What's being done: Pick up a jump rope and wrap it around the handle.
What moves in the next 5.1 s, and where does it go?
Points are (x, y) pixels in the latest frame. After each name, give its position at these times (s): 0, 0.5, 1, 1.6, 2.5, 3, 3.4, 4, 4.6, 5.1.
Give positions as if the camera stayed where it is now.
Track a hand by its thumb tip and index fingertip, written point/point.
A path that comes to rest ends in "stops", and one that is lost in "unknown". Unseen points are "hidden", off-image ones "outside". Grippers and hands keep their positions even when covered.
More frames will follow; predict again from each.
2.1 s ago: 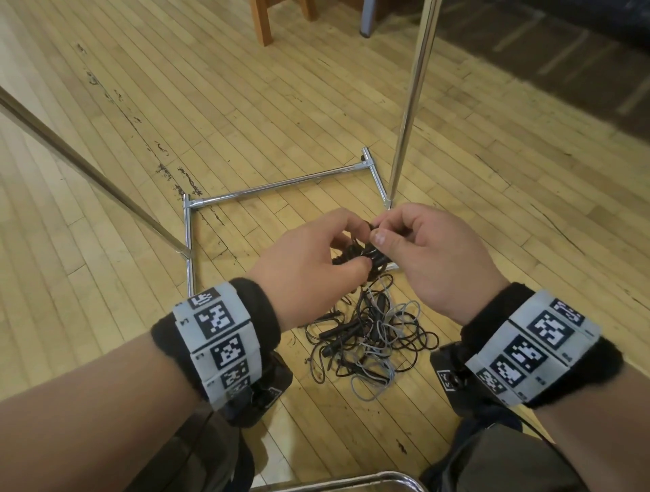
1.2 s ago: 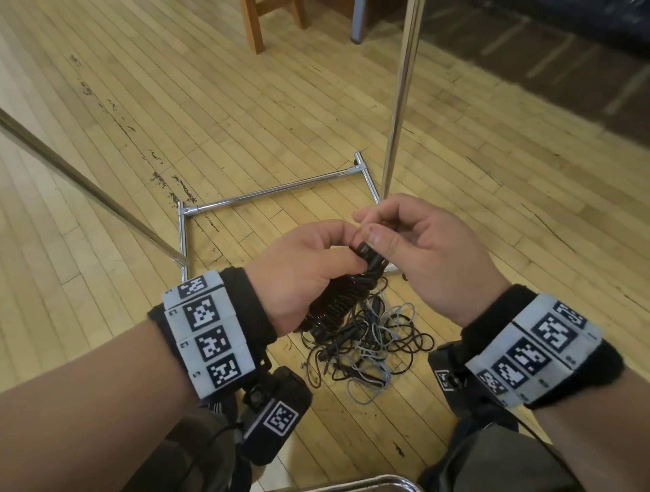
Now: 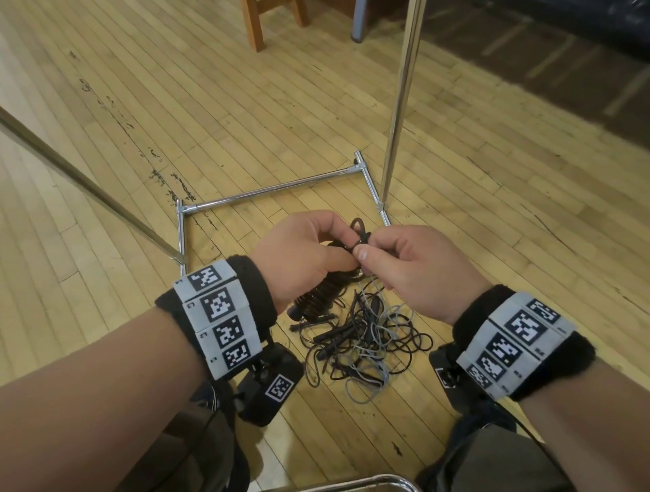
dark coiled jump rope: (327, 286) (327, 277) (323, 286) (314, 278) (332, 257) (349, 247) (344, 267) (344, 289) (336, 273) (333, 240)
left hand: (361, 266)/(358, 251) (354, 247)/(355, 238) (356, 256)/(343, 232) (344, 256)/(341, 236) (343, 278)/(341, 257) (377, 263)/(358, 237) (365, 284)/(357, 263) (385, 262)/(365, 245) (346, 214)/(358, 235) (329, 197)/(339, 202)
right hand: (358, 249)/(375, 275) (357, 234)/(367, 265) (355, 236)/(365, 263) (365, 249)/(389, 269) (357, 255)/(383, 285) (384, 209)/(394, 244) (355, 227)/(374, 274) (361, 221)/(356, 233) (367, 217)/(363, 221) (330, 238)/(325, 228)

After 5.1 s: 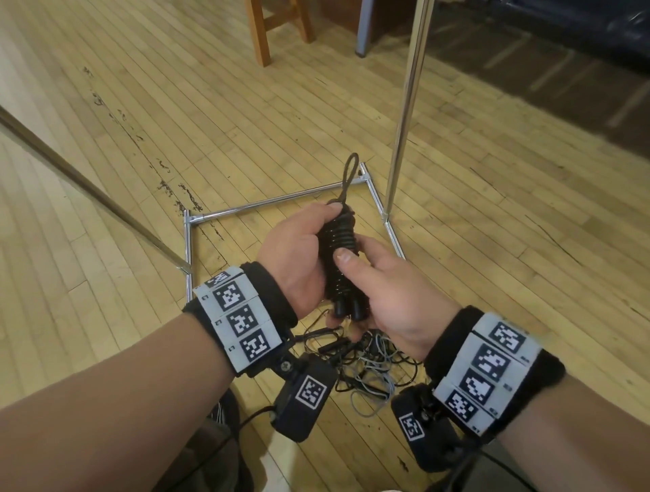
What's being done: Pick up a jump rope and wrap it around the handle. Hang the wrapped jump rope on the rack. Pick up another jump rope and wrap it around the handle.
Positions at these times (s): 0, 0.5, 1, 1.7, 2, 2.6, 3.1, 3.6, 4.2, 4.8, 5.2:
dark coiled jump rope: (340, 254) (354, 232) (337, 207) hidden hidden hidden hidden hidden hidden hidden hidden
left hand: (337, 211)/(347, 216) (330, 194)/(358, 209) (316, 146)/(330, 143) unknown
right hand: (338, 251)/(332, 241) (353, 238)/(344, 239) (332, 224)/(330, 218) unknown

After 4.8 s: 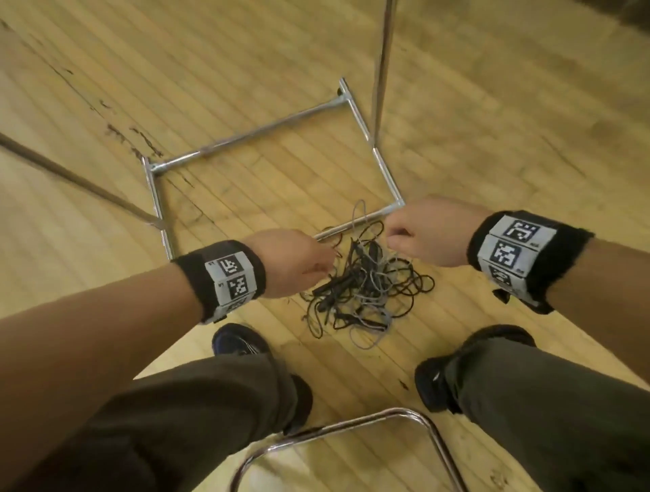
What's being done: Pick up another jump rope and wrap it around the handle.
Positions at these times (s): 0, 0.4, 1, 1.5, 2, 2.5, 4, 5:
gray jump rope with black handles: (376, 288) (376, 288) (356, 298) (357, 290) (393, 295) (428, 247) (365, 185) (342, 188)
left hand: (325, 268)/(321, 273) (318, 293)/(319, 293) (329, 291)/(320, 300) (340, 277)/(327, 293) (348, 319)/(340, 310) (425, 237)/(421, 249) (352, 209)/(389, 188) (298, 141)/(313, 101)
right hand: (384, 235)/(394, 247) (356, 268)/(360, 276) (354, 280)/(360, 288) (352, 278)/(349, 279) (413, 298)/(436, 309) (437, 223)/(441, 236) (353, 222)/(347, 223) (395, 170)/(407, 197)

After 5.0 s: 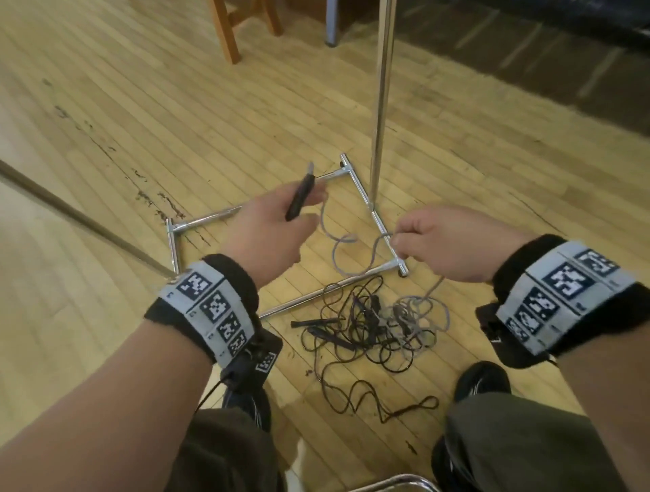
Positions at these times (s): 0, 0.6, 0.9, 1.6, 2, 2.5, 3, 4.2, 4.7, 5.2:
gray jump rope with black handles: (345, 249) (317, 228) (316, 254) (302, 221) (335, 247) (347, 244) (316, 204) (349, 226) (300, 220) (345, 255)
left hand: (310, 214)/(323, 184) (303, 190)/(300, 208) (260, 205)/(266, 196) (286, 181)/(278, 202) (325, 219)/(323, 210) (340, 209)/(332, 237) (258, 187)/(260, 184) (357, 237)/(364, 241) (235, 194)/(241, 203) (340, 235)/(334, 253)
right hand: (388, 236)/(398, 257) (386, 249)/(393, 266) (416, 263)/(430, 284) (393, 247)/(405, 262) (374, 251)/(393, 271) (368, 246)/(375, 261) (421, 251)/(432, 270) (359, 251)/(371, 270) (432, 233)/(448, 255) (368, 247)/(379, 265)

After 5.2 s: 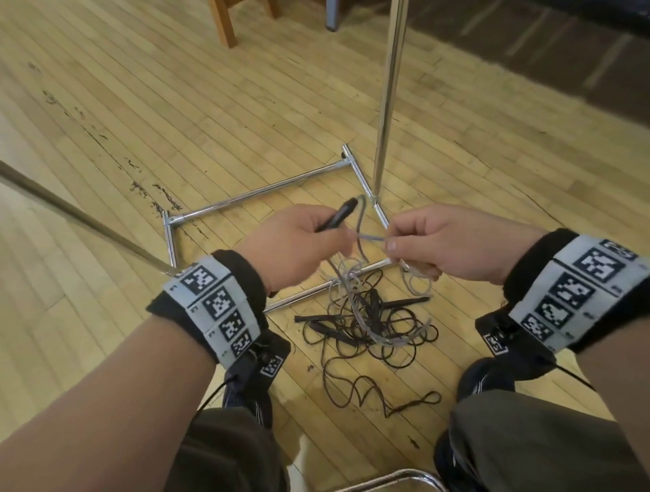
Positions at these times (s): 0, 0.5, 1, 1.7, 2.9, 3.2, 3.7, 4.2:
gray jump rope with black handles: (357, 254) (303, 217) (308, 235) (295, 210) (326, 250) (357, 225) (354, 221) (352, 220)
left hand: (352, 232)/(346, 251) (285, 188)/(293, 188) (290, 178)/(302, 172) (238, 153)/(242, 169) (314, 197)/(321, 197) (382, 256)/(360, 232) (368, 233)/(357, 232) (372, 228)/(357, 236)
right hand: (382, 245)/(393, 264) (415, 235)/(431, 257) (398, 245)/(409, 269) (425, 235)/(429, 253) (379, 227)/(379, 249) (380, 198)/(374, 215) (392, 202)/(384, 201) (364, 224)/(367, 238)

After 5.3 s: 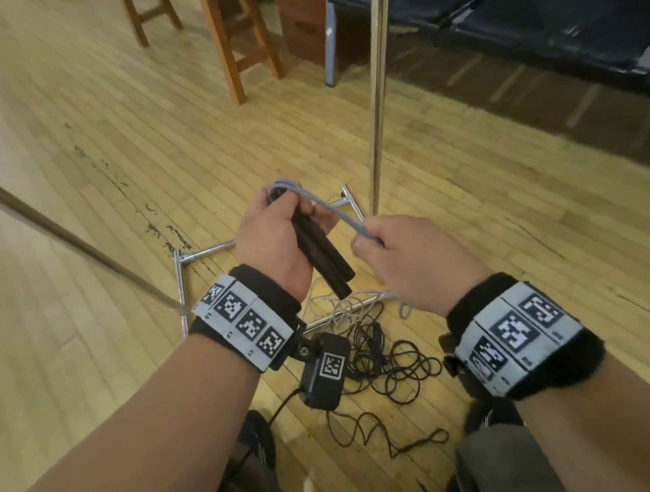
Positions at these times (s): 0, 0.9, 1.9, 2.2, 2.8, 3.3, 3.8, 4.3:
gray jump rope with black handles: (318, 243) (357, 244) (352, 279) (356, 293) (368, 273) (359, 274) (334, 272) (392, 313)
left hand: (299, 201)/(299, 188) (339, 237)/(331, 237) (361, 304)/(358, 288) (350, 309)/(352, 298) (361, 286)/(362, 270) (375, 298)/(357, 278) (341, 287)/(319, 277) (396, 325)/(387, 307)
right hand: (355, 236)/(368, 261) (384, 216)/(392, 246) (355, 251)/(361, 268) (379, 262)/(385, 271) (377, 232)/(377, 257) (365, 223)/(365, 257) (361, 279)/(371, 296) (390, 286)/(393, 288)

